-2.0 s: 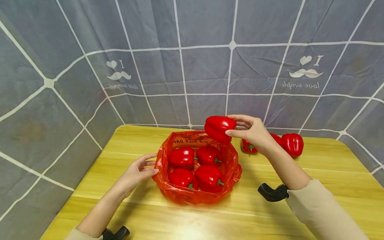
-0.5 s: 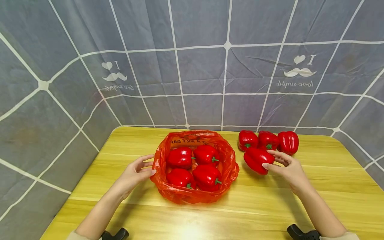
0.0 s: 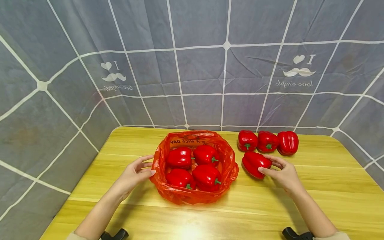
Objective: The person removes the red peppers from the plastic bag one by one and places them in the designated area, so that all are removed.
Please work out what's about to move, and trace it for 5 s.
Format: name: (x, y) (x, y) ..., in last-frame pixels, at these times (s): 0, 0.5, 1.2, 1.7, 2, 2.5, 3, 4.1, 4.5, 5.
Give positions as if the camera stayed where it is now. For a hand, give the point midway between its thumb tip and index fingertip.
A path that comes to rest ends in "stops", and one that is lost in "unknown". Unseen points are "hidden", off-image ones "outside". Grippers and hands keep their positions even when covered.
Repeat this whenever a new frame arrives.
right hand: (261, 161) (257, 161) (256, 162) (255, 161) (258, 159) (255, 152) (225, 158) (202, 179) stops

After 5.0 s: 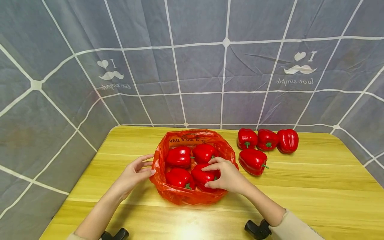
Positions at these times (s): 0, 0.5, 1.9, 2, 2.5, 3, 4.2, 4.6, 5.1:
red bell pepper: (205, 175) (204, 174) (209, 160) (209, 159) (216, 157) (228, 152) (263, 149) (280, 151) (290, 157)
right hand: (201, 179) (202, 175) (211, 159) (212, 159) (219, 156) (231, 152) (268, 148) (285, 150) (296, 156)

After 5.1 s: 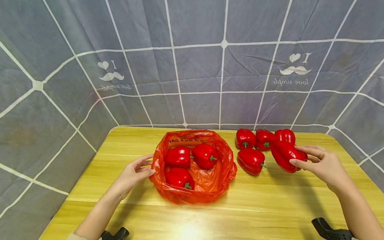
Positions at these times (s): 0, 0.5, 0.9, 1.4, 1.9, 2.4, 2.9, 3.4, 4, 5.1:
red bell pepper: (288, 156) (286, 163) (282, 163) (278, 160) (276, 159) (275, 157) (278, 161) stops
right hand: (293, 155) (287, 161) (282, 161) (277, 159) (275, 157) (277, 156) (280, 151) (266, 144) (238, 141) (204, 150)

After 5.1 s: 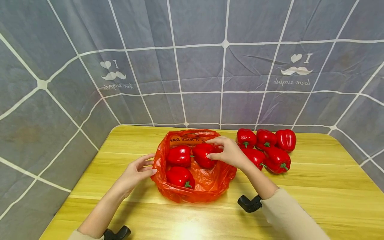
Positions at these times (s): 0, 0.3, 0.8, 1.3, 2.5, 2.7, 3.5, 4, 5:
red bell pepper: (205, 155) (204, 156) (204, 156) (204, 156) (208, 152) (212, 148) (236, 144) (256, 146) (292, 147)
right hand: (205, 150) (203, 152) (201, 155) (201, 156) (207, 152) (212, 150) (240, 146) (262, 146) (299, 148)

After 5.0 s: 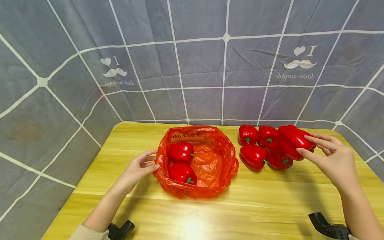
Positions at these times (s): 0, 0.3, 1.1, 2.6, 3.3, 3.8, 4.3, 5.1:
red bell pepper: (295, 142) (304, 145) (310, 158) (306, 158) stops
right hand: (303, 143) (311, 145) (314, 157) (309, 157) (302, 141) (274, 128) (237, 123) (194, 129)

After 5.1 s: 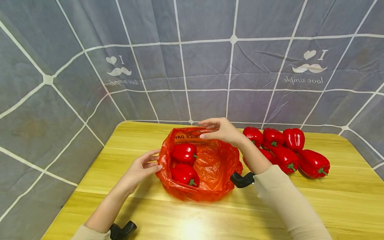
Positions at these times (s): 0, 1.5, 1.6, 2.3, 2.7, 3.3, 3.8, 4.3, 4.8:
red bell pepper: (184, 154) (184, 153) (184, 153) (187, 151) (190, 148) (197, 142) (205, 140) (217, 139) (231, 144)
right hand: (198, 131) (183, 153) (183, 153) (186, 150) (189, 146) (199, 141) (209, 138) (221, 137) (236, 142)

